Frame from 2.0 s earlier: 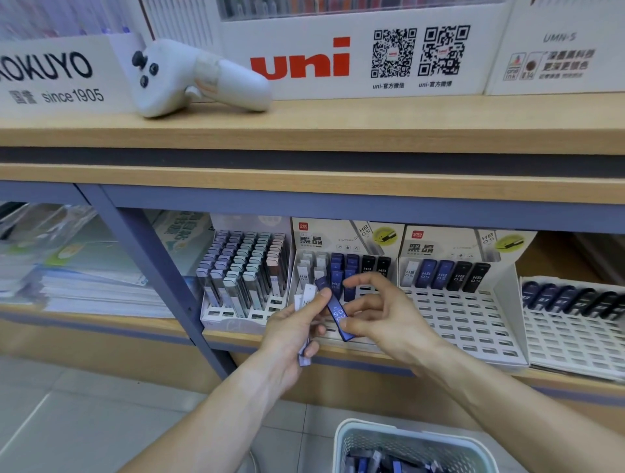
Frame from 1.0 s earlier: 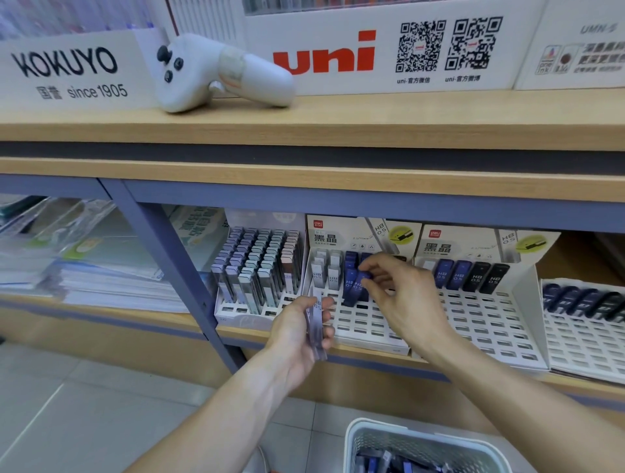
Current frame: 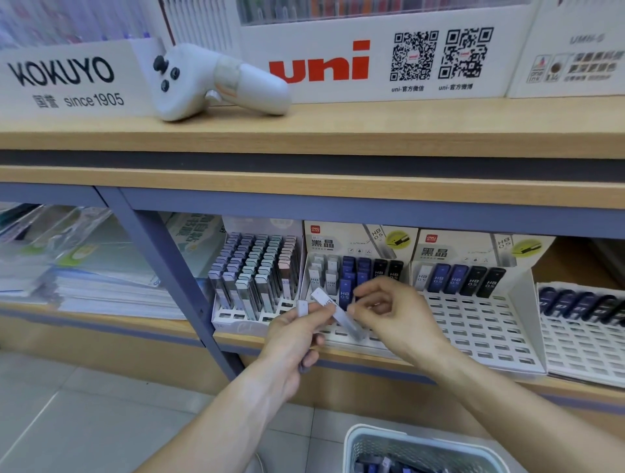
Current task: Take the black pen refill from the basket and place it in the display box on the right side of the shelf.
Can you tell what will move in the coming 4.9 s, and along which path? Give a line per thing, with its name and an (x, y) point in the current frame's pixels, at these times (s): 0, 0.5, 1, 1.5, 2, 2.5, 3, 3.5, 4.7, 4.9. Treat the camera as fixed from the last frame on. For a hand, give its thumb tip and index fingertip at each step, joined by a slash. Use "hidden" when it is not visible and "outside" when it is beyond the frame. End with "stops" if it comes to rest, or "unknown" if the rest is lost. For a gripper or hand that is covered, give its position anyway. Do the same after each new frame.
white lead refill case: (335, 311) (354, 329) (317, 287) stops
white lead refill case: (303, 314) (319, 318) (288, 340) (293, 326) (307, 312) (328, 281) (327, 287) stops
left hand: (337, 305)/(327, 308) (359, 319)/(350, 315) (288, 317)/(307, 315) (305, 320)/(290, 309) (310, 318)/(311, 302) (308, 314)/(306, 302) (309, 313)/(309, 301) (311, 313)/(313, 302) outside outside/(384, 464)
right hand: (352, 304)/(355, 292) (352, 305)/(351, 290) (325, 281)/(326, 275) (319, 285)/(310, 271) (317, 294)/(321, 280) (332, 276)/(333, 270) (331, 285)/(331, 277) (335, 294)/(334, 274) outside outside

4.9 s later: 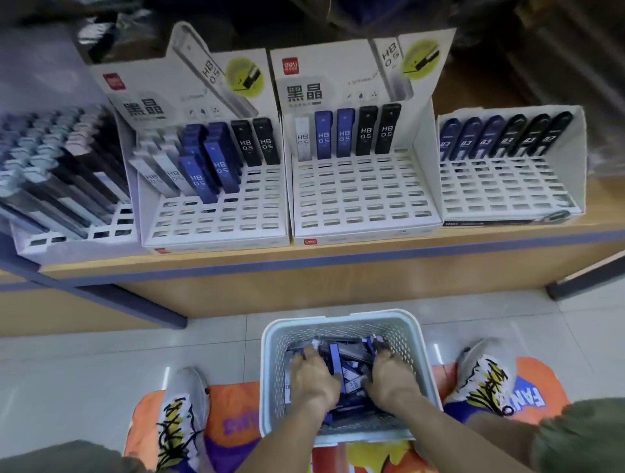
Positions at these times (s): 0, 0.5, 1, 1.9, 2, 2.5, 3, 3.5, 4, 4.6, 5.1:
pink-capped clear lead case: hidden hidden hidden (356, 344) (347, 331) (252, 207) (187, 196) (127, 181) (48, 168) (32, 167) hidden
pink-capped clear lead case: hidden hidden hidden (344, 344) (325, 333) (223, 216) (168, 207) (92, 229) (44, 261) (59, 240) (65, 205)
purple-capped clear lead case: hidden hidden hidden hidden hidden (284, 310) (186, 284) (109, 302) (69, 329) (53, 312) (37, 303)
left hand: (338, 370)/(309, 347) (325, 378)/(303, 353) (327, 378)/(305, 362) (366, 347)/(377, 366) (361, 335)/(376, 344) (247, 210)/(290, 211) (183, 196)/(208, 203) (106, 222)/(126, 235) (61, 267)/(70, 273) (52, 248)/(64, 252) (9, 234)/(60, 246)
right hand: (364, 375)/(384, 357) (369, 370)/(382, 353) (369, 361)/(398, 347) (350, 369)/(339, 359) (342, 354)/(329, 349) (244, 234)/(226, 245) (161, 202)/(183, 100) (129, 155)/(128, 93) (62, 155)/(28, 109) (39, 166)/(32, 134) (73, 165)/(49, 124)

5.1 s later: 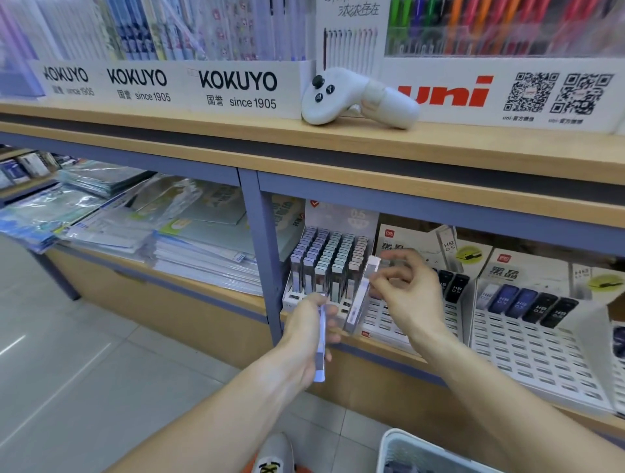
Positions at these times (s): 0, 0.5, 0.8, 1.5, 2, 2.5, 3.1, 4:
pink-capped clear lead case: (361, 295) (354, 283) stops
purple-capped clear lead case: (320, 341) (320, 333) (324, 328) (332, 294) (302, 270) (292, 278) (291, 277) (296, 280)
left hand: (328, 299)/(341, 313) (317, 308)/(330, 305) (329, 309)/(327, 304) (320, 295)/(317, 290) (292, 311)/(292, 295) (290, 309)/(287, 292) (292, 310)/(288, 293) (403, 443)/(404, 452)
right hand: (375, 277)/(381, 257) (363, 277)/(366, 264) (363, 287)/(360, 265) (347, 306)/(355, 289) (309, 261)/(311, 248) (295, 269)/(292, 257) (293, 265)/(288, 256) outside/(438, 470)

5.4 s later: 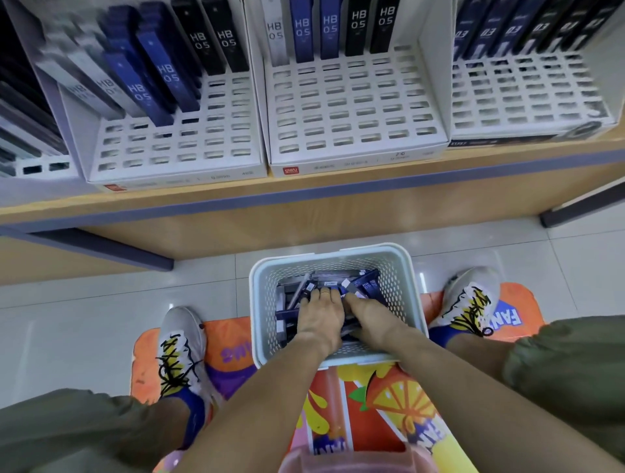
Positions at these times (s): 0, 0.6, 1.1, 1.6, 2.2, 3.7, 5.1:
blue lead refill case: hidden hidden hidden (366, 275) (375, 260) outside outside
white lead refill case: hidden hidden (348, 289) (357, 283) (341, 289) (115, 134) (114, 151)
black lead refill case: hidden hidden hidden (351, 276) (335, 276) (97, 124) (92, 132)
blue lead refill case: hidden (337, 288) (335, 274) (340, 272) (323, 273) (64, 114) (63, 131)
black lead refill case: hidden hidden hidden (350, 335) (320, 333) (140, 224) (139, 243)
left hand: (333, 334)/(330, 299) (346, 299)/(342, 281) (345, 289)/(348, 277) (352, 288)/(356, 279) (332, 285)/(338, 280) (94, 121)/(114, 114) (96, 139)/(105, 122)
right hand: (350, 328)/(347, 310) (339, 294)/(341, 281) (360, 285)/(351, 270) (362, 277)/(361, 264) (386, 251)/(387, 235) (177, 53)/(169, 10) (154, 54)/(121, 18)

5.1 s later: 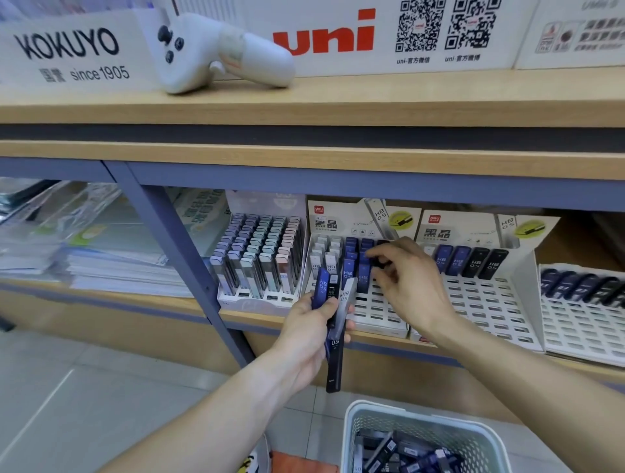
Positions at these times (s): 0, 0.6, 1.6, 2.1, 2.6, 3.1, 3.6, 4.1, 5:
white lead refill case: (343, 308) (362, 280) (313, 271) stops
black lead refill case: (333, 295) (333, 302) (302, 316) (324, 305) (370, 288) (390, 257) (382, 257) (382, 259) hidden
blue lead refill case: (320, 292) (321, 297) (284, 309) (301, 299) (333, 282) (333, 283) (342, 290) (355, 292) (356, 279)
black lead refill case: (335, 363) (322, 372) (285, 389) (291, 398) (320, 379) (321, 383) (322, 382) (311, 387) (295, 379)
blue lead refill case: hidden (331, 365) (298, 377) (306, 372) (336, 349) (334, 356) (335, 356) (330, 366) (305, 343)
left hand: (334, 299)/(341, 292) (334, 307)/(338, 306) (303, 315)/(307, 318) (325, 307)/(326, 309) (355, 291)/(367, 288) (353, 287)/(355, 309) (347, 298)/(362, 314) (369, 298)/(386, 310) (308, 319)/(329, 314)
right hand: (375, 268)/(367, 252) (373, 264)/(385, 253) (321, 270)/(310, 253) (346, 276)/(333, 265) (387, 267)/(385, 253) (403, 249)/(401, 240) (391, 251)/(386, 241) (396, 261)/(383, 244) (364, 269)/(369, 257)

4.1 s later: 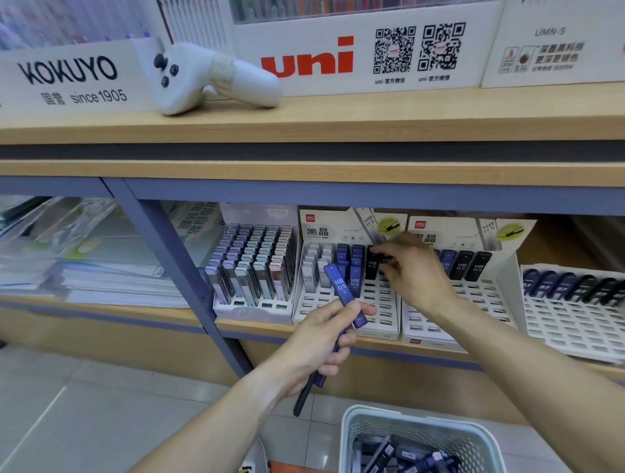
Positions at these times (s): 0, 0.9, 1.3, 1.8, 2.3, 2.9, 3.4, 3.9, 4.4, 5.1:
blue lead refill case: (345, 295) (345, 284) (335, 288) stops
black lead refill case: (306, 389) (291, 383) (306, 360) (320, 333) (350, 315) (391, 261) (386, 265) (387, 258) stops
blue lead refill case: (323, 369) (300, 348) (310, 346) (313, 338) (317, 329) (336, 324) (349, 313) (359, 313) (373, 281) (356, 287)
left hand: (359, 302)/(376, 313) (302, 324)/(322, 319) (297, 321)/(302, 302) (301, 309)/(299, 289) (348, 298)/(341, 301) (333, 294)/(355, 291) (340, 292)/(347, 286) (361, 292)/(352, 283) (343, 307)/(340, 292) (333, 315)/(334, 260)
right hand: (386, 266)/(373, 250) (355, 274)/(358, 263) (345, 284)/(340, 273) (321, 338)/(335, 320) (346, 317)/(343, 278) (396, 260)/(393, 239) (398, 267)/(393, 249) (364, 296)/(363, 274) (384, 276)/(387, 260) (364, 281)/(362, 269)

